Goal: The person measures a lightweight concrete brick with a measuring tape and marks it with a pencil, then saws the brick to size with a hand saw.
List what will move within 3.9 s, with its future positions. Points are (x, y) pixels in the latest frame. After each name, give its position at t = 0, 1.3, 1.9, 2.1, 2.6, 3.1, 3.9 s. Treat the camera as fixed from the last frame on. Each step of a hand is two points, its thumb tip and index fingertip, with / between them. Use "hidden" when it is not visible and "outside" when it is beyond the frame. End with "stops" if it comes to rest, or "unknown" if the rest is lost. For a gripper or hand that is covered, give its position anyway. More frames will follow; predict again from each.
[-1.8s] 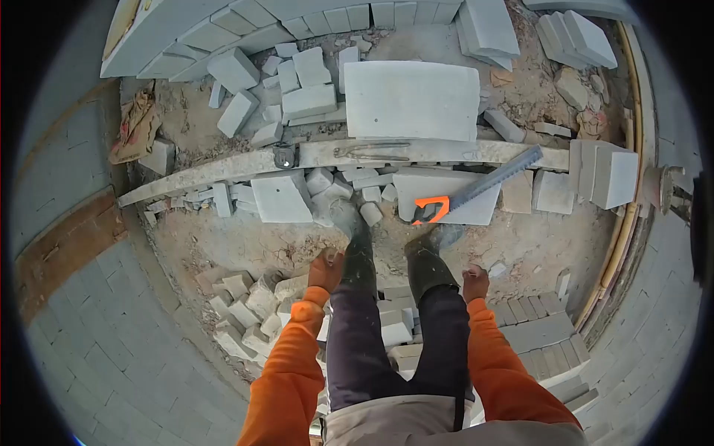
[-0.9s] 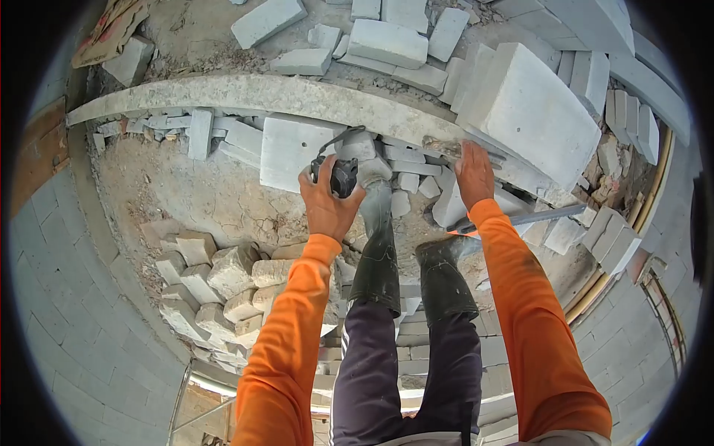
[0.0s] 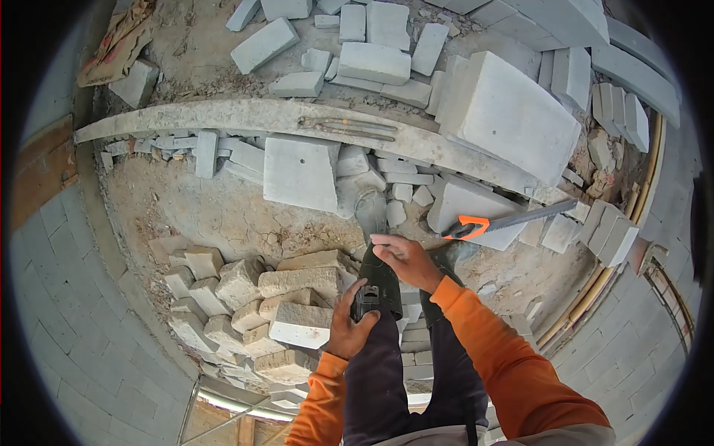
black tape measure with green tape: (366, 301) (624, 323) (586, 193) (504, 87) (479, 49) (475, 47) (481, 49)
left hand: (377, 315)/(362, 281) (487, 344)/(484, 320) (492, 158)/(481, 148) (485, 80)/(471, 73) (480, 53)/(470, 46) (469, 44)/(459, 39) (479, 50)/(468, 43)
right hand: (376, 252)/(373, 240) (493, 335)/(482, 326) (574, 182)/(566, 179) (579, 133)/(575, 129) (578, 121)/(574, 121) (573, 118)/(570, 117) (579, 129)/(582, 117)

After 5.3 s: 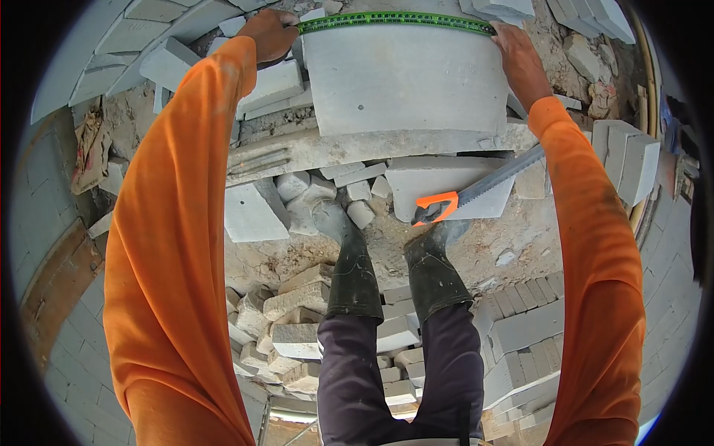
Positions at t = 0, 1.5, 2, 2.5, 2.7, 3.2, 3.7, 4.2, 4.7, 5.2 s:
black tape measure with green tape: (281, 38) (290, 68) (294, 86) (298, 99) (297, 103) (299, 114) (305, 141) (350, 253) (282, 234) (248, 210)
left hand: (296, 31)/(294, 27) (299, 64)/(298, 59) (302, 81)/(300, 74) (306, 97)/(301, 89) (305, 101)/(304, 92) (306, 111)/(303, 103) (311, 139)/(312, 128) (358, 262)/(352, 249) (298, 242)/(274, 227) (260, 209)/(229, 206)
right hand: (500, 40)/(493, 22) (505, 77)/(498, 55) (506, 97)/(499, 74) (506, 113)/(499, 90) (505, 121)/(499, 97) (504, 133)/(498, 110) (504, 155)/(497, 131) (419, 259)/(410, 243) (408, 230)/(413, 216) (415, 209)/(431, 201)

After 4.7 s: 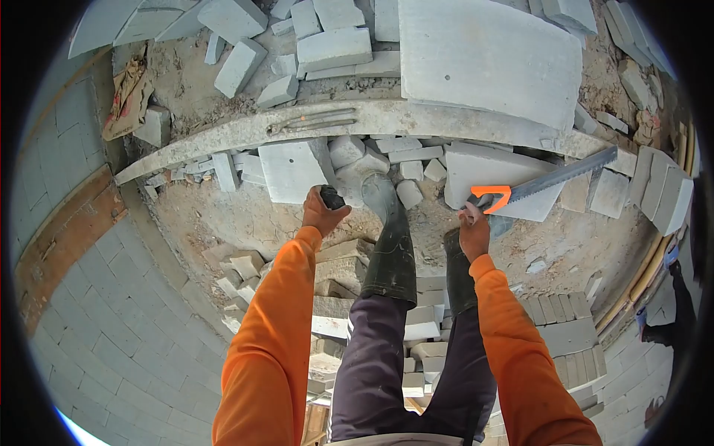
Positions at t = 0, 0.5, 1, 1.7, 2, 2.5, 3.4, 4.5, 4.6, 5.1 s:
black tape measure with green tape: (331, 198) (299, 169) (298, 171) stops
hand saw with orange handle: (541, 183) (541, 182) (597, 238) (642, 211) (639, 157) (645, 145) (620, 208) (611, 212) (612, 207) (604, 199)
left hand: (347, 208)/(324, 189) (311, 170)/(278, 161) (469, 65)/(431, 36) (547, 59)/(541, 32) (543, 58)/(535, 29) (547, 59)/(539, 30) (564, 32)/(559, 27) (566, 30)/(553, 24) stops
right hand: (461, 216)/(467, 202) (468, 197)/(484, 192) (539, 274)/(530, 278) (574, 290)/(573, 265) (582, 241)/(586, 223) (584, 220)/(597, 203) (569, 250)/(580, 236) (566, 251)/(576, 238) (566, 248)/(575, 234) (562, 244)/(571, 231)

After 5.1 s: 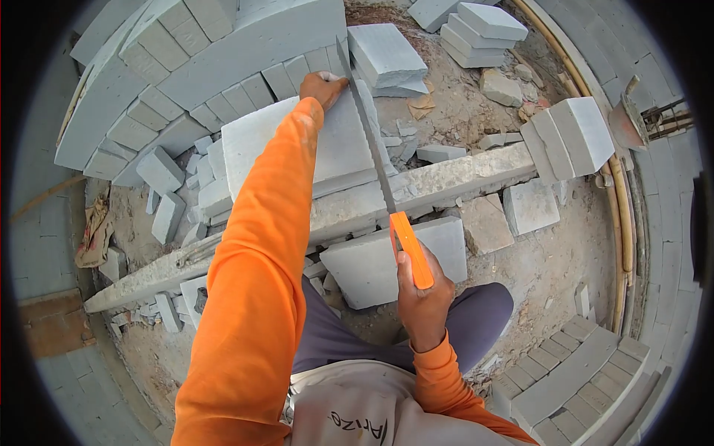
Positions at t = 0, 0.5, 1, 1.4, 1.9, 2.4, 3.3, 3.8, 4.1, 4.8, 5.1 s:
hand saw with orange handle: (379, 169) (378, 172) (378, 172) (380, 181) (375, 163) (381, 181) (382, 191) (368, 144) (382, 183) (368, 147) (385, 207)
right hand: (404, 262)/(412, 242) (400, 259)/(408, 240) (399, 257)/(408, 240) (401, 261)/(410, 243) (397, 250)/(406, 232) (401, 268)/(409, 249) (402, 266)/(410, 252) (393, 212)/(398, 197) (402, 267)/(410, 249) (388, 220)/(392, 207) (407, 289)/(413, 271)

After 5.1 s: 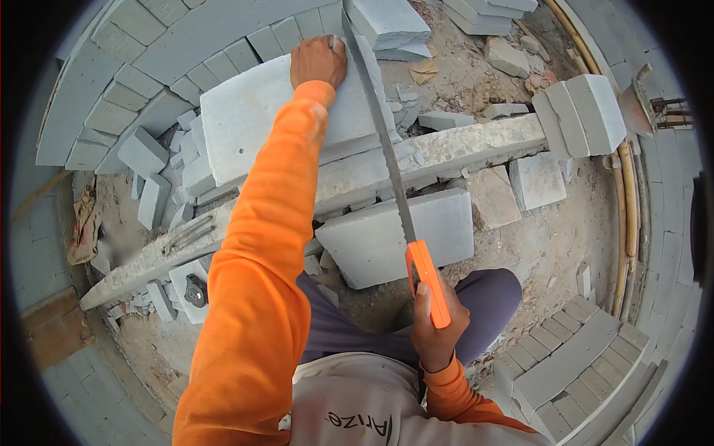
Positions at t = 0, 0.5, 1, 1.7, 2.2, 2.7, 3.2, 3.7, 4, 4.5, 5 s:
hand saw with orange handle: (395, 178) (385, 157) (378, 124) (400, 200) (401, 200) (398, 192) (398, 194) (390, 165) (400, 200) (403, 222) (406, 226)
right hand: (422, 277)/(429, 255) (410, 252)/(417, 231) (408, 213)/(409, 199) (427, 299)/(436, 276) (424, 305)/(433, 281) (428, 306)/(439, 281) (422, 299)/(430, 277) (418, 267)/(426, 247) (424, 302)/(433, 282) (426, 318)/(435, 298) (425, 334)/(435, 313)

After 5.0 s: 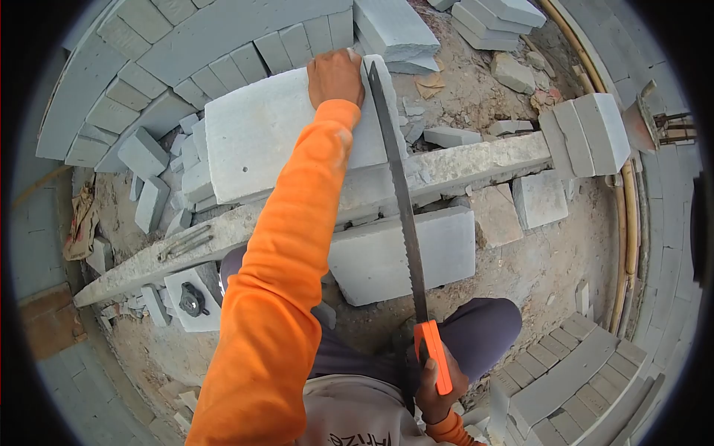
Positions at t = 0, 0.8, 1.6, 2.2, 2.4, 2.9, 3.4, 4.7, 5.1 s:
hand saw with orange handle: (412, 248) (395, 140) (414, 233) (393, 134) (411, 212) (410, 213) (419, 236) (398, 157) (386, 116)
right hand: (428, 358)/(438, 337) (425, 242)/(428, 223) (436, 330)/(443, 311) (424, 223)/(423, 206) (442, 323)/(447, 305) (441, 331)/(444, 311) (445, 344)/(454, 324) (434, 254)/(437, 235) (425, 209)/(424, 191)

